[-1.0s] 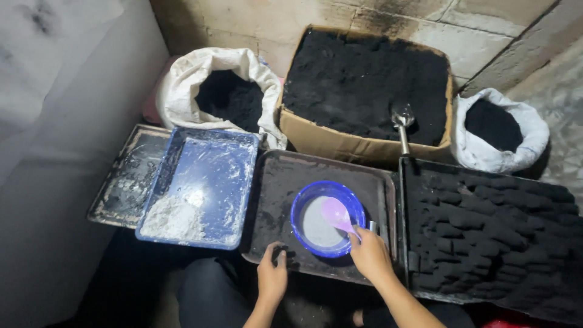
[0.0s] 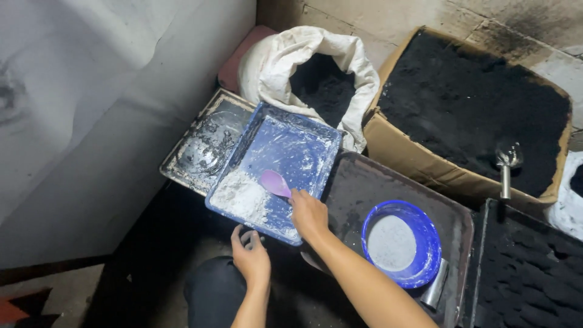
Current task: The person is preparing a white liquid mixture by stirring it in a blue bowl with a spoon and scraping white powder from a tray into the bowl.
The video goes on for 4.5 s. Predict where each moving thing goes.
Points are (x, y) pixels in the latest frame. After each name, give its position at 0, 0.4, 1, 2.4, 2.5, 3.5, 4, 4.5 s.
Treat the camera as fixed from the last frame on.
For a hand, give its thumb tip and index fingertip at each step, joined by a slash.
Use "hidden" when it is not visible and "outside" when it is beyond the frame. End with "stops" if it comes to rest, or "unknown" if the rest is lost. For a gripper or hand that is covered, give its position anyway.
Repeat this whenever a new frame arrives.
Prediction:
purple plastic spoon: (278, 185) (272, 204) (262, 210) (426, 250) (427, 249) (409, 256) (424, 258) (435, 268)
left hand: (253, 234)/(241, 226) (254, 230)/(243, 224) (254, 229)/(245, 225) (258, 231)/(247, 231) (257, 230)/(246, 231) (257, 230)/(247, 229) (340, 255)/(329, 242) (372, 269)/(367, 251)
right hand: (294, 201)/(293, 199) (286, 218)/(285, 220) (273, 219)/(267, 216) (441, 274)/(441, 264) (443, 274)/(444, 262) (427, 282)/(422, 266) (432, 284)/(433, 268) (447, 299)/(446, 283)

